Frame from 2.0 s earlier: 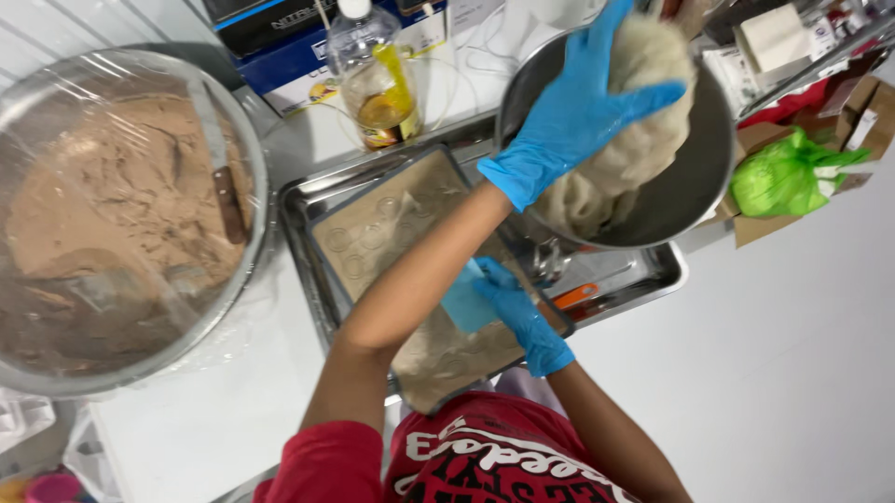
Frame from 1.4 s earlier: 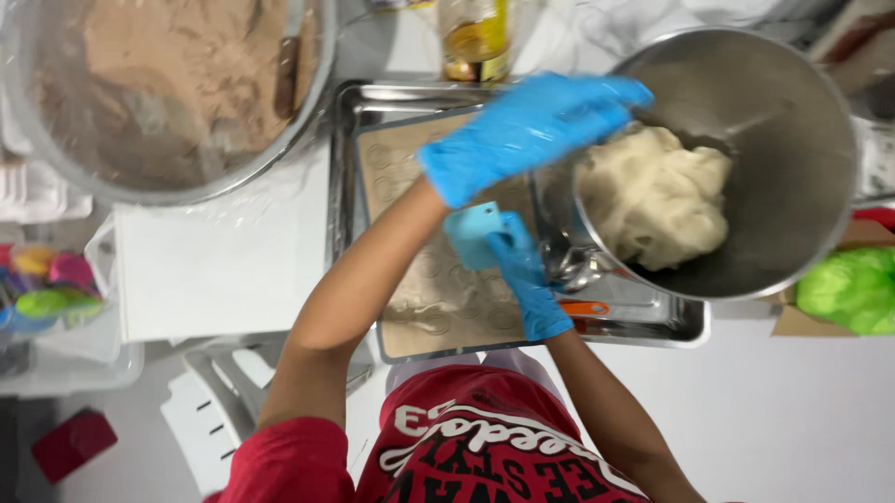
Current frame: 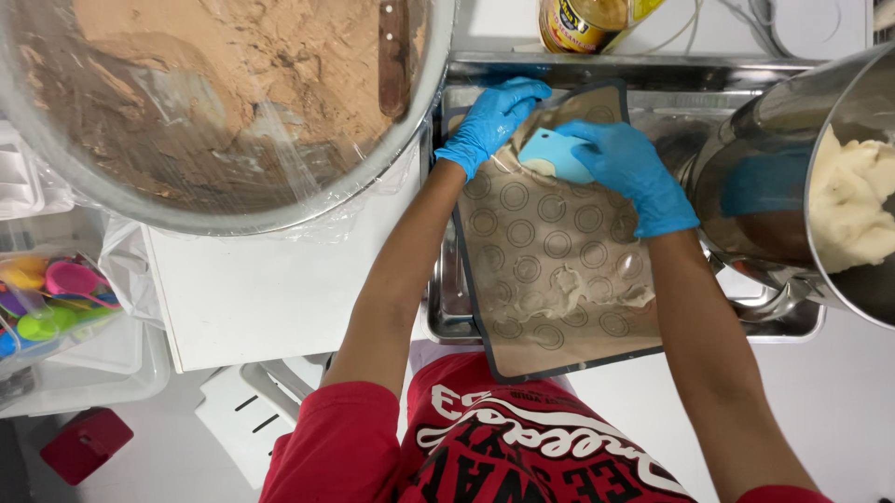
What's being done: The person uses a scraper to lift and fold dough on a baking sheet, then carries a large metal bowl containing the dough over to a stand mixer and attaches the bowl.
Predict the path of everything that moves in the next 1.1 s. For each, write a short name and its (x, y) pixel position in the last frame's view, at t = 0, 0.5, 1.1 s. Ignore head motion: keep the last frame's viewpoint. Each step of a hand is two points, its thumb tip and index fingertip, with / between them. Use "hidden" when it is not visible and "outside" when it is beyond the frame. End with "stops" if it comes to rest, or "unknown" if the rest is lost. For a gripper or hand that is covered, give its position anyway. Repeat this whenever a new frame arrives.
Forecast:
light blue dough scraper: (557, 154) (603, 147) (567, 170)
left hand: (533, 102)/(545, 89) (565, 103)/(563, 88) (560, 100)/(552, 89)
right hand: (574, 149)/(559, 129) (630, 145)/(628, 127) (587, 160)/(580, 145)

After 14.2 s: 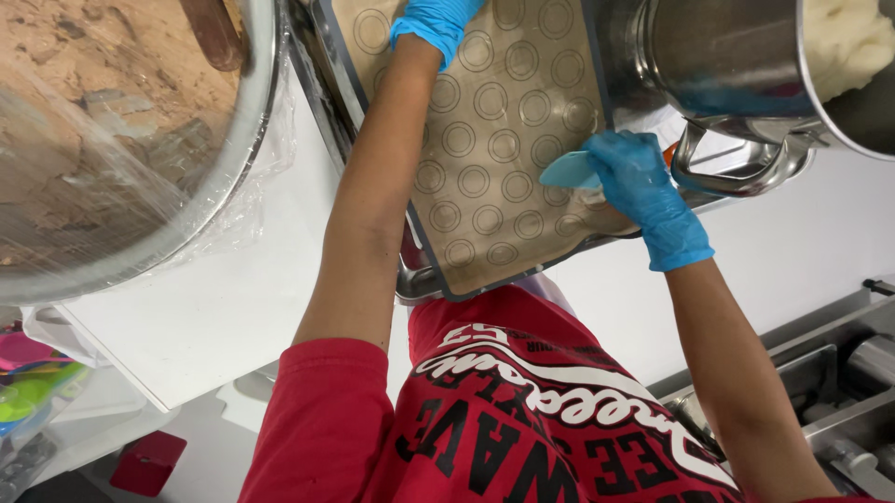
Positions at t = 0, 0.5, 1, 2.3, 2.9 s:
light blue dough scraper: (573, 172) (560, 183) (847, 48) outside (494, 146)
silicone baking mat: hidden hidden (498, 129) (595, 144) (595, 144)
steel mixer bowl with handle: (776, 67) (776, 67) (776, 67) (776, 67) outside
right hand: (591, 158)/(592, 155) (571, 179)/(560, 159) (863, 80)/outside outside (771, 189)/(738, 159)

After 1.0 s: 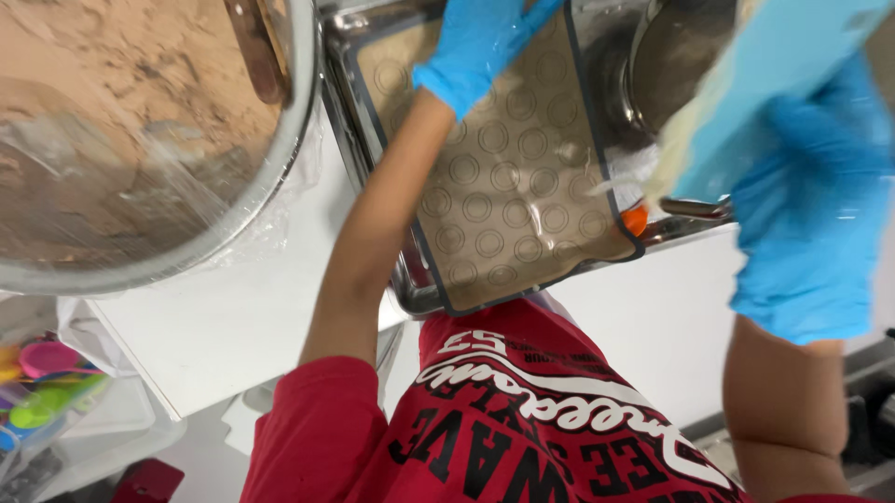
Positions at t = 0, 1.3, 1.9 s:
light blue dough scraper: (766, 91) (853, 173) (490, 173)
silicone baking mat: (496, 161) (571, 167) (571, 167)
steel mixer bowl with handle: (685, 70) (685, 70) outside
left hand: (553, 1)/(527, 2) (732, 203)/(748, 142) (497, 151)/(465, 118)
right hand: (779, 114)/(788, 40) (881, 218)/outside (738, 215)/(708, 189)

